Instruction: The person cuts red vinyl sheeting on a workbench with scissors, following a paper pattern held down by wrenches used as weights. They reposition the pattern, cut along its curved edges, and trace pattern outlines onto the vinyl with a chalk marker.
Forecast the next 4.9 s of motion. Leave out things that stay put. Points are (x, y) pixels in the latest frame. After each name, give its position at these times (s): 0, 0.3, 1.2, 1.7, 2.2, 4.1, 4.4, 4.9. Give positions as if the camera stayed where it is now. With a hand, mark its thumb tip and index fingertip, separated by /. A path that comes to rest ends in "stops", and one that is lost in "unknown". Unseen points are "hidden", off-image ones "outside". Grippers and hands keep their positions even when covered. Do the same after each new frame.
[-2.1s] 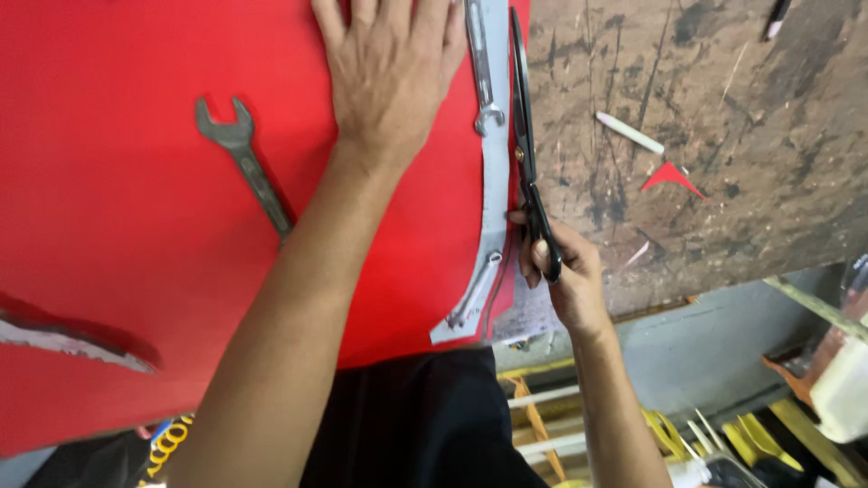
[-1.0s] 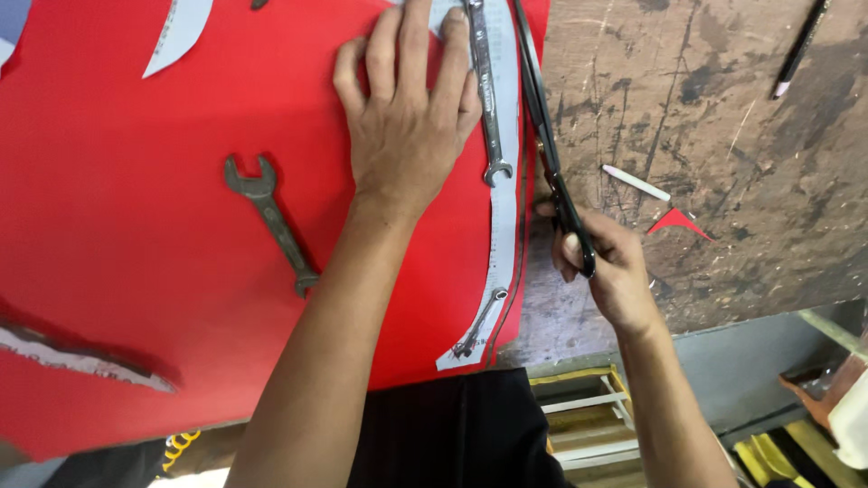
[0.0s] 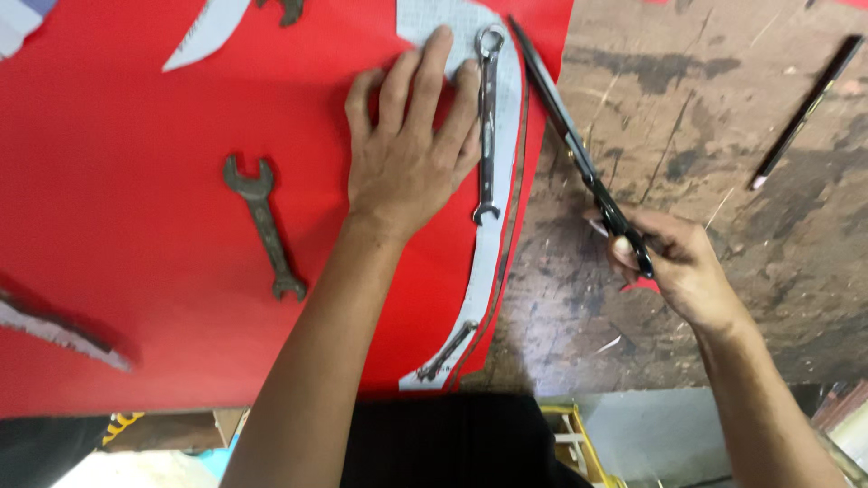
black tailor scissors: (585, 163) (603, 151) (640, 83) (661, 41) (638, 24) (545, 278) (567, 257) (664, 43)
long red vinyl offcut strip: (530, 176) (530, 176) (530, 176) (530, 176) (530, 176) (530, 176) (524, 279) (520, 317)
left hand: (460, 117)/(460, 76) (464, 121)/(464, 77) (466, 130)/(467, 82) (476, 131)/(474, 82) (484, 132)/(477, 82) (508, 132)/(519, 59) (537, 164)/(541, 84) (517, 134)/(550, 89)
right hand: (613, 246)/(596, 219) (644, 233)/(622, 202) (760, 155)/(697, 120) (760, 105)/(720, 73) (767, 85)/(716, 53) (539, 350)/(531, 329) (561, 325)/(551, 302) (739, 93)/(713, 89)

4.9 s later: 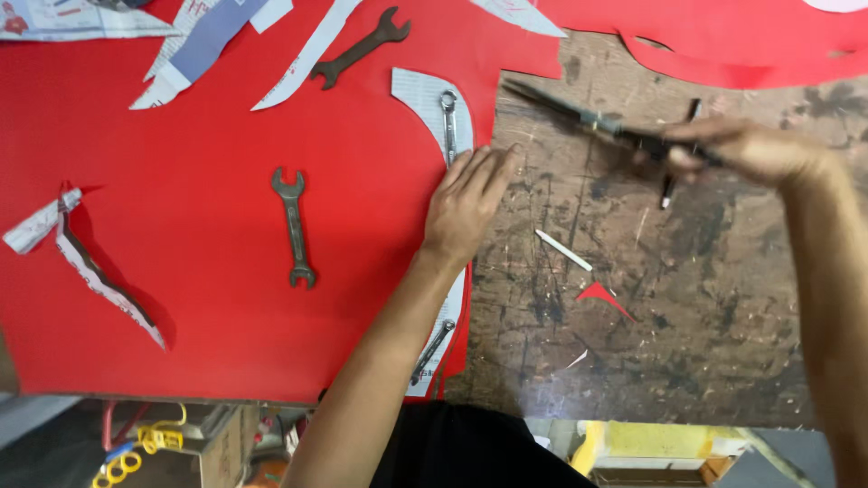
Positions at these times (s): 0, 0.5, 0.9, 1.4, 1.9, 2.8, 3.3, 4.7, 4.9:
black tailor scissors: (606, 126) (579, 81) (561, 74) (536, 70) (669, 115) (531, 308) (640, 310) (626, 315) (607, 342)
curved paper pattern with dark stripe: (98, 278) (98, 278) (98, 278) (98, 278) (98, 278) (98, 278) (98, 278) (76, 240) (113, 241)
long red vinyl offcut strip: (469, 278) (485, 144) (490, 139) (491, 139) (457, 379) hidden hidden hidden hidden
left hand: (492, 183)/(511, 147) (493, 180)/(512, 136) (508, 187)/(522, 139) (509, 188)/(532, 147) (411, 407)/(447, 352) (385, 356)/(406, 327) (391, 357)/(416, 322) (187, 220)/(152, 192) (157, 197)/(69, 174)
right hand: (667, 158)/(652, 158) (656, 95)/(621, 96) (649, 81)/(612, 72) (628, 76)/(589, 67) (688, 138)/(666, 126) (536, 346)/(533, 326) (596, 340)/(625, 332) (571, 320)/(582, 318) (471, 309)/(473, 298)

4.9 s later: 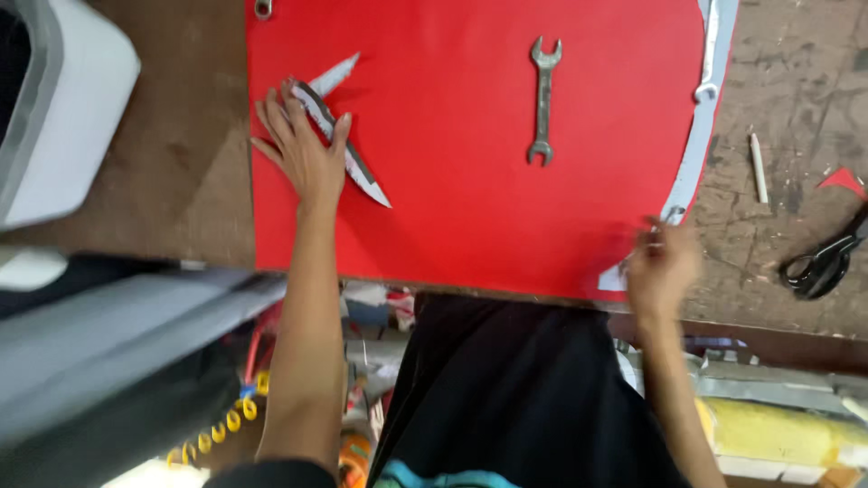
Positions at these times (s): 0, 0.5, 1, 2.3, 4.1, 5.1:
black tailor scissors: (846, 241) (846, 241) (846, 241) (846, 241) (846, 241) (820, 233)
curved paper pattern with dark stripe: (336, 138) (346, 111) hidden outside hidden hidden
silver ratcheting combination wrench: (263, 7) (263, 7) (263, 7) (412, 86) hidden hidden
left hand: (349, 117)/(289, 86) (360, 93)/(351, 81) unknown
right hand: (645, 235)/(648, 223) (508, 223)/(511, 216) (500, 224)/(508, 211) (585, 233)/(591, 227) (779, 154)/(784, 164) (765, 262)/(803, 255)

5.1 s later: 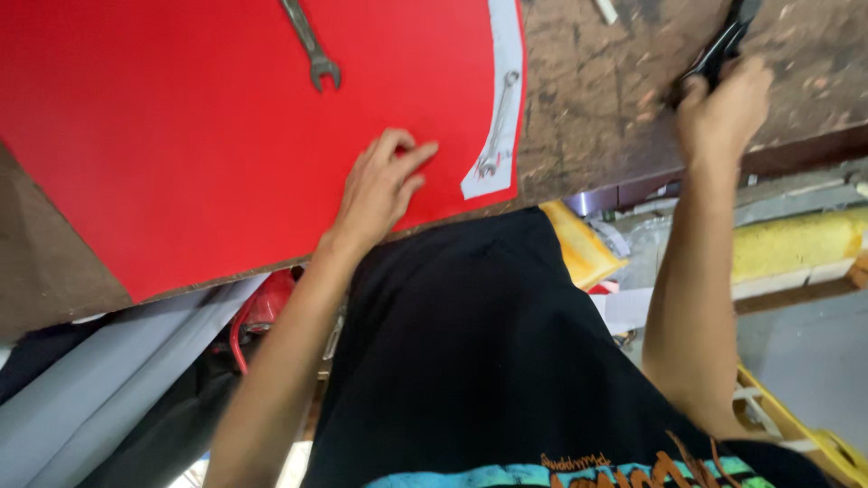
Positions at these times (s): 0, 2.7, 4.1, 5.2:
black tailor scissors: (735, 24) (451, 285) (412, 253) (428, 243)
left hand: (420, 181)/(434, 147) (465, 169)/(490, 94) (483, 144)/(485, 91) (474, 125)/(488, 81)
right hand: (696, 82)/(735, 57) (455, 343)/(444, 324) (369, 303)/(376, 282) (393, 303)/(394, 280)

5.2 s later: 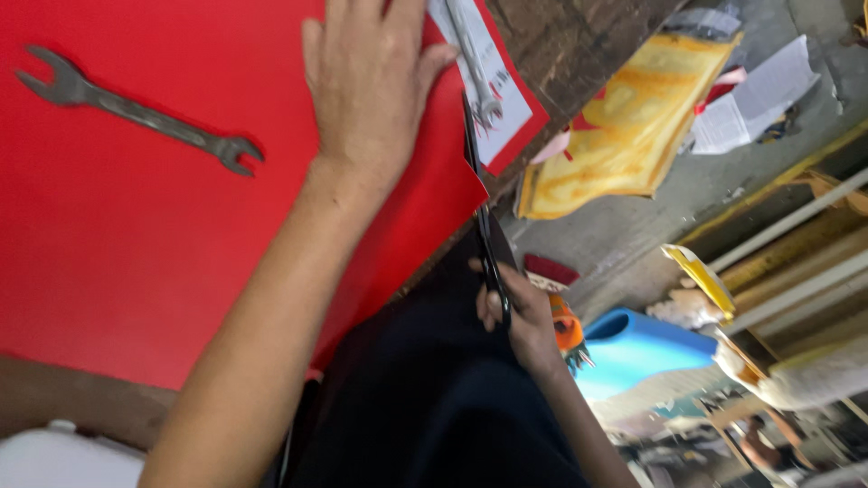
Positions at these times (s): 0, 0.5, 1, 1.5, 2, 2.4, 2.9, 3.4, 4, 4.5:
black tailor scissors: (483, 217) (496, 202) (504, 194) (520, 176) (529, 160) (534, 149) (538, 141) (537, 124) (534, 107) (530, 86)
left hand: (443, 54)/outside (454, 55)/outside (429, 13)/outside (444, 17)/outside outside outside outside (387, 10)/outside (377, 14)/outside (375, 26)/outside
right hand: (488, 293)/(475, 264) (511, 285)/(497, 256) (526, 280)/(510, 253) (550, 261)/(535, 235) (572, 245)/(550, 220) (581, 230)/(560, 209) (590, 219)/(565, 196) (591, 204)/(567, 181) (591, 187)/(572, 157) (586, 165)/(564, 144)

